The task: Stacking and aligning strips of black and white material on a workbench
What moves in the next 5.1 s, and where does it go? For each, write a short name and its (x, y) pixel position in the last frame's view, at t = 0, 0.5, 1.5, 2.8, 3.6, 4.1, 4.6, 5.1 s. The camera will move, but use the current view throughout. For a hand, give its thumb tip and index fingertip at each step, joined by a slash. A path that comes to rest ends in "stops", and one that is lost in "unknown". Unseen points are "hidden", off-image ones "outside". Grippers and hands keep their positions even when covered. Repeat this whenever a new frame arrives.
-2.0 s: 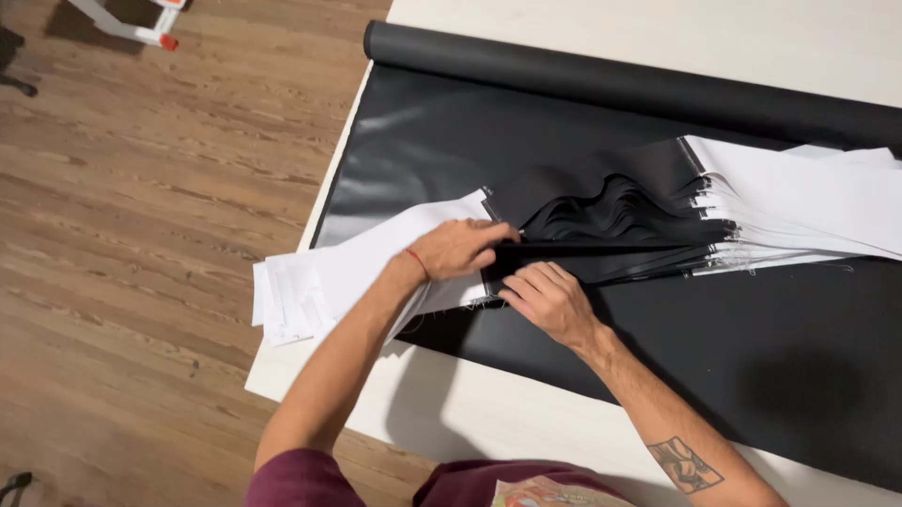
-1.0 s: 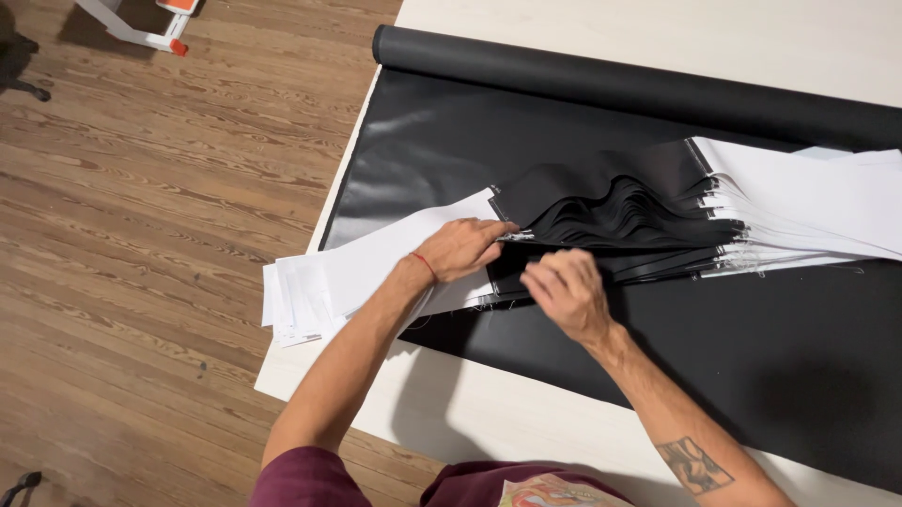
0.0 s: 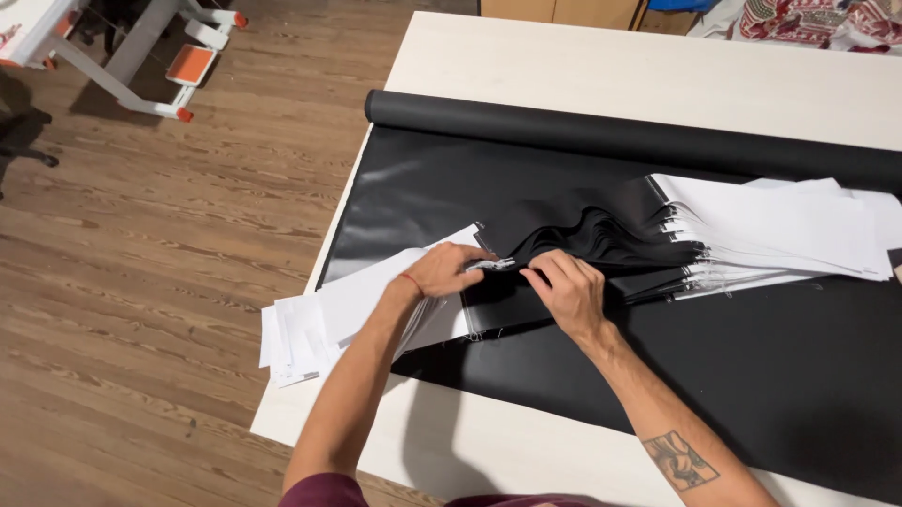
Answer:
stack of black and white strips: (581, 230) (579, 231) (577, 222) (572, 227) (547, 194) (544, 186) (552, 161) (550, 155)
left hand: (487, 273)/(494, 257) (489, 282)/(493, 267) (469, 258)/(479, 248) (456, 273)/(469, 256) (402, 238)/(419, 203) (389, 230)/(395, 190) (398, 186)/(410, 171) (387, 184)/(403, 162)
right hand: (525, 269)/(530, 267) (521, 298)/(518, 295) (535, 310)/(535, 296) (614, 280)/(610, 231) (709, 206)/(684, 178) (762, 200)/(734, 169) (754, 164)/(737, 132) (738, 207)/(725, 151)

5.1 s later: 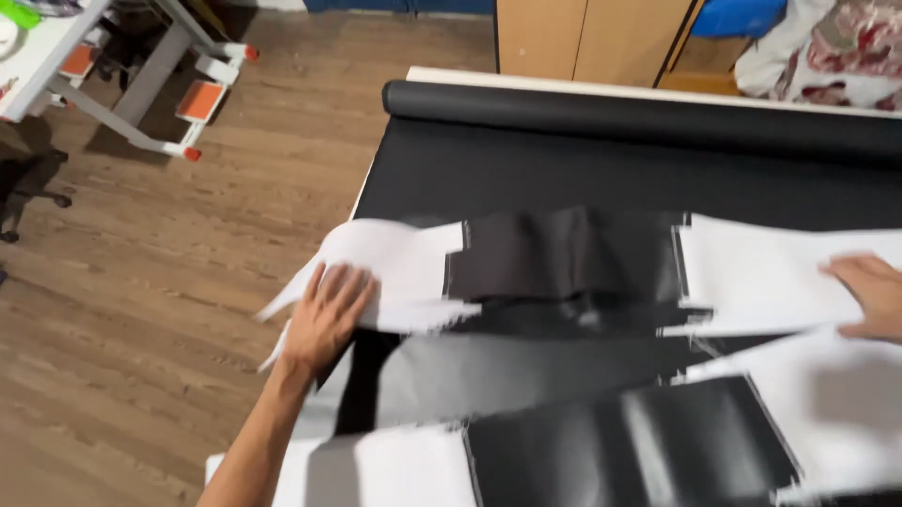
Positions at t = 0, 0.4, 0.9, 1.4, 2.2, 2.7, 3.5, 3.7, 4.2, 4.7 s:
stack of black and white strips: (571, 263) (564, 276) (564, 271) (551, 274) (534, 292) (530, 290) (525, 301) stops
stack of black and white strips: (627, 448) (627, 448) (627, 448) (627, 448) (627, 448) (627, 448) (627, 448) (627, 448) (606, 408) (607, 406)
roll of black material: (645, 118) (613, 102) (616, 159) (665, 164) stops
left hand: (355, 307)/(375, 280) (368, 328)/(375, 300) (351, 331)/(369, 293) (340, 365)/(357, 304) (439, 287)/(443, 262) (441, 352)/(450, 258) outside/(472, 479) outside/(470, 496) outside (437, 489)/(464, 487)
right hand: (830, 336)/(811, 259) (691, 93)/(721, 92) (684, 197)/(725, 143) (649, 242)/(656, 204) (645, 262)/(639, 225) (649, 333)/(639, 233) outside/(550, 463) outside/(555, 492) outside outside

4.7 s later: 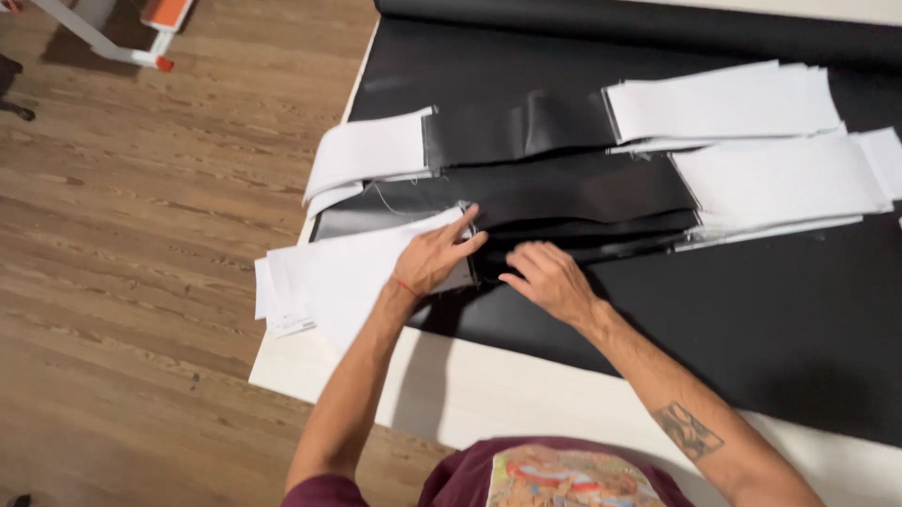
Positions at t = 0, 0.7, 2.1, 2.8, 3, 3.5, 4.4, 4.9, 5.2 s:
left hand: (462, 242)/(482, 235) (476, 282)/(469, 256) (460, 244)/(471, 228) (474, 258)/(480, 230) (468, 235)/(477, 225) (469, 249)/(474, 225) (453, 246)/(460, 244) (442, 234)/(465, 231) (446, 250)/(457, 250)
right hand: (499, 276)/(506, 260) (510, 266)/(511, 266) (504, 267)/(503, 251) (513, 245)/(517, 238) (507, 240)/(509, 239) (502, 220)/(511, 227) (494, 238)/(502, 243) (487, 272)/(491, 257) (491, 273)/(493, 257)

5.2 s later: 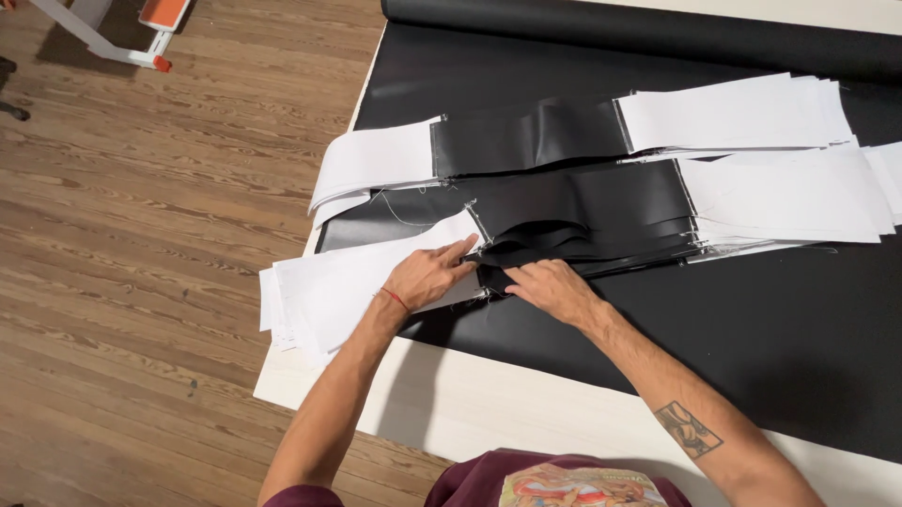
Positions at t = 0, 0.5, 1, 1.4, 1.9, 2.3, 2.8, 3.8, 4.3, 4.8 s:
stack of black and white strips: (582, 208) (582, 208) (583, 204) (581, 205) (581, 209) (579, 208) (548, 244) (553, 142) (550, 130) (555, 138)
left hand: (459, 266)/(470, 265) (470, 294)/(465, 265) (463, 262)/(461, 261) (467, 251)/(461, 255) (492, 291)/(470, 272) (472, 257)/(472, 249) (409, 300)/(423, 285) (322, 177)/(351, 152) (423, 183)/(423, 106) (521, 188)/(537, 111)
right hand: (505, 289)/(507, 272) (502, 271)/(505, 270) (514, 264)/(515, 255) (516, 260)/(512, 258) (518, 248)/(520, 218) (527, 248)/(517, 209) (708, 211)/(697, 196) (798, 96)/(785, 81) (671, 151)/(670, 75) (558, 191)/(535, 106)

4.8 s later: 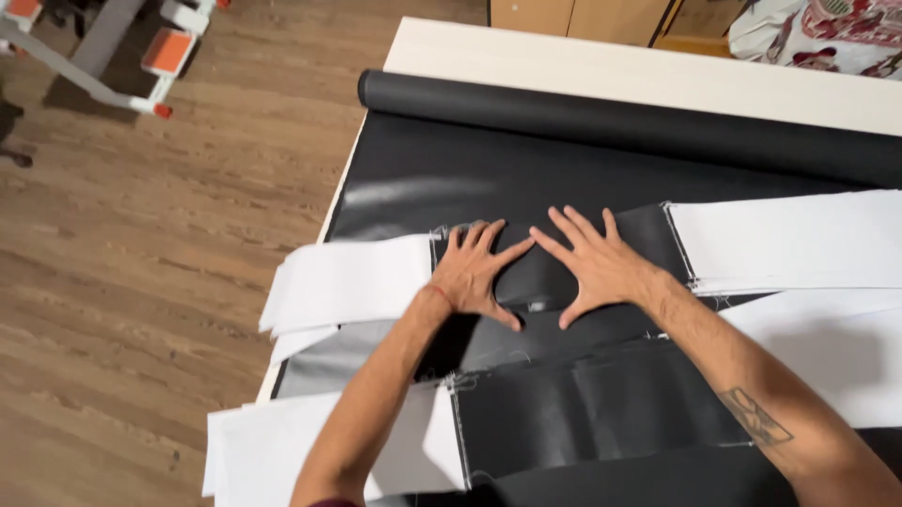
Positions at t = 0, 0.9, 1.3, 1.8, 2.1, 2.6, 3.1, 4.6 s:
stack of black and white strips: (599, 408) (596, 408) (591, 506) outside outside outside outside outside
left hand: (515, 334)/(535, 240) outside/(491, 392) outside/(479, 477) outside outside outside outside outside
right hand: (560, 334)/(533, 232) (721, 345)/(726, 327) (726, 444)/(744, 429) outside outside outside outside outside

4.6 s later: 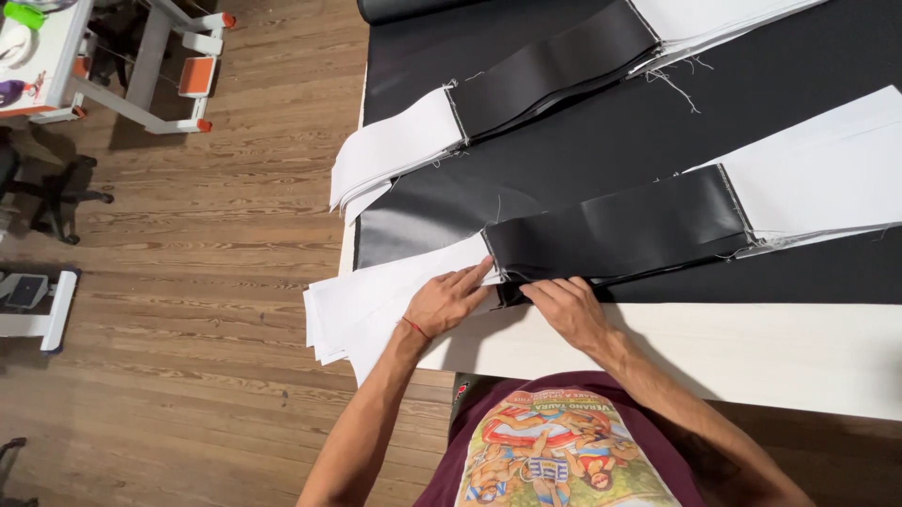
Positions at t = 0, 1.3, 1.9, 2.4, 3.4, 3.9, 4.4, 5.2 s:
stack of black and white strips: (617, 232) (614, 229) (605, 236) (599, 241) (604, 235) (596, 235) stops
left hand: (481, 290)/(487, 289) (472, 280)/(481, 275) (496, 308)/(485, 285) (477, 275)/(480, 274) (471, 273)/(483, 268) (485, 299)/(483, 283) (476, 292)/(476, 288) (480, 282)/(484, 273)
right hand: (530, 296)/(525, 291) (520, 288)/(527, 295) (529, 293)/(528, 292) (517, 301)/(515, 281) (525, 303)/(522, 291) (520, 282)/(515, 283) (524, 293)/(524, 292) (506, 307)/(512, 301)

